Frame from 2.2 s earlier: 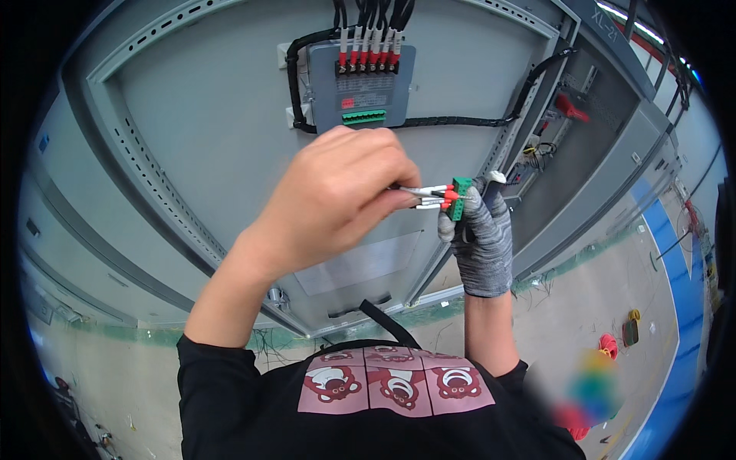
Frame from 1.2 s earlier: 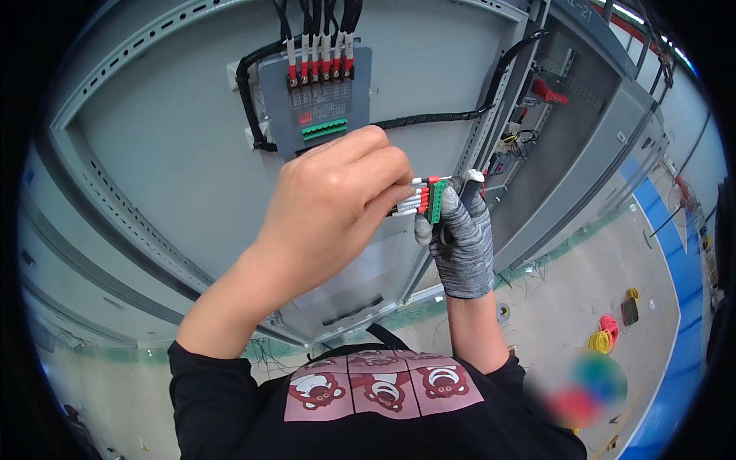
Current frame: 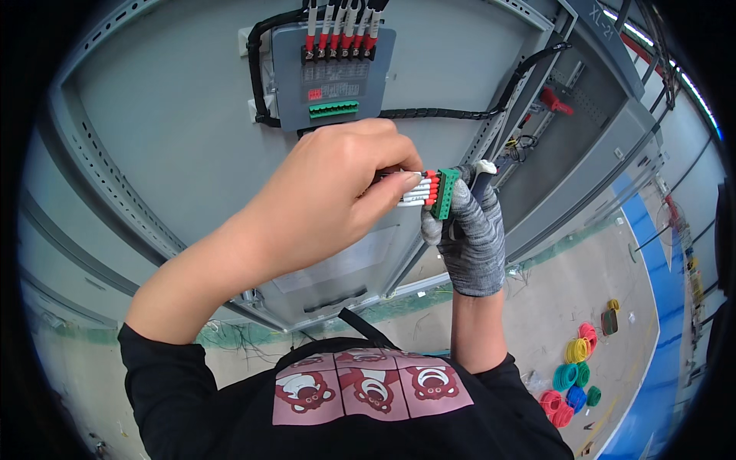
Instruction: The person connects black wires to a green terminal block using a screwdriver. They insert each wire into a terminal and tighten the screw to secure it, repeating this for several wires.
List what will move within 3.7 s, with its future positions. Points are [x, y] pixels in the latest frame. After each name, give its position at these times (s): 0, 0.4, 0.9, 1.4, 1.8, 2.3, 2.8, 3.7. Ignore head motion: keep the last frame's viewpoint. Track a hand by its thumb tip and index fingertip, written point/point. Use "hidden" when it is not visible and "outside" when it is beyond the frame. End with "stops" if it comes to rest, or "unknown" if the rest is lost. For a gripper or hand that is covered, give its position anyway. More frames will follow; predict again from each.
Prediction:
green terminal block: [445, 194] [447, 198] [442, 200] [432, 207] [429, 213] [430, 204] [423, 204] [428, 208]
blue and white screwdriver: [482, 178] [484, 177] [485, 181] [476, 194] [473, 200] [473, 189] stops
bunch of black wires with white sleeves and red ferrules: [406, 193] [417, 201] [403, 198] [369, 192] [367, 195] [371, 193] [387, 199] [395, 203]
left hand: [399, 181]/[404, 173] [398, 184]/[419, 172] [394, 175]/[422, 168] [387, 186]/[390, 183] [394, 185]/[399, 192] [366, 190]/[375, 171] [370, 190]/[373, 185] [383, 190]/[385, 191]
right hand: [456, 183]/[443, 185] [461, 188]/[454, 192] [454, 183]/[444, 190] [445, 195]/[435, 197] [439, 204]/[435, 205] [440, 191]/[432, 197] [433, 191]/[429, 198] [436, 196]/[430, 199]

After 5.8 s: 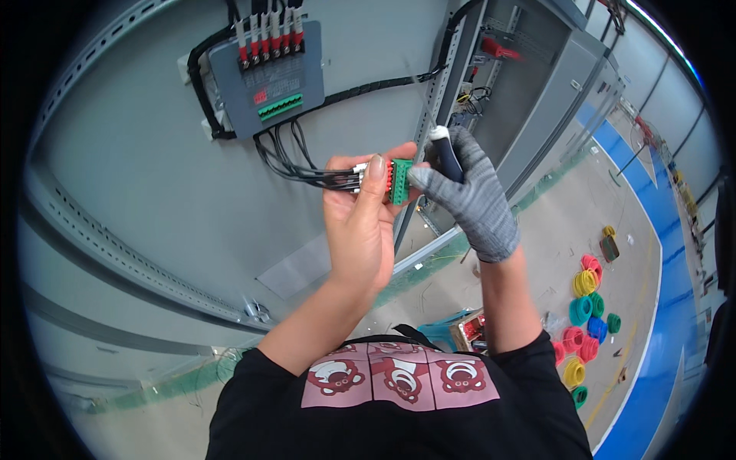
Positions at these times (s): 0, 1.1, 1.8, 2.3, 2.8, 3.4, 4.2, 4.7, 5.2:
green terminal block: [400, 182] [403, 164] [402, 158] [397, 159] [394, 160] [396, 163] stops
blue and white screwdriver: [444, 147] [479, 213] [467, 200] [465, 196] [459, 201] [463, 225] [466, 215] [463, 208] [446, 214]
bunch of black wires with white sleeves and red ferrules: [329, 179] [325, 170] stops
left hand: [373, 160]/[374, 157] [376, 148]/[387, 140] [379, 142]/[384, 137] [376, 143]/[380, 139] [375, 148]/[382, 142] stops
right hand: [417, 167]/[430, 148] [507, 257]/[501, 233] [480, 254]/[479, 194] [484, 239]/[483, 182] [471, 240]/[472, 199] [480, 252]/[487, 214] [474, 270]/[475, 223] [472, 265]/[453, 225] [445, 284]/[439, 233]

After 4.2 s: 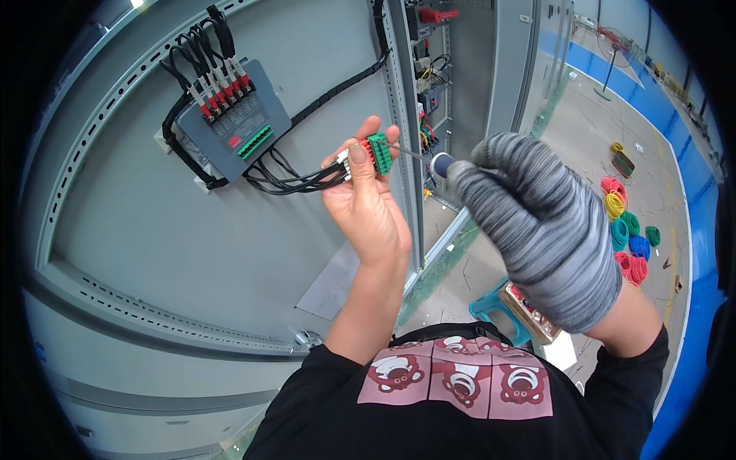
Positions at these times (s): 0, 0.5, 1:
blue and white screwdriver: [444, 166] [441, 162] [426, 172]
right hand: [474, 215]/[453, 169] [472, 211]/[438, 180] [453, 238]/[425, 191]

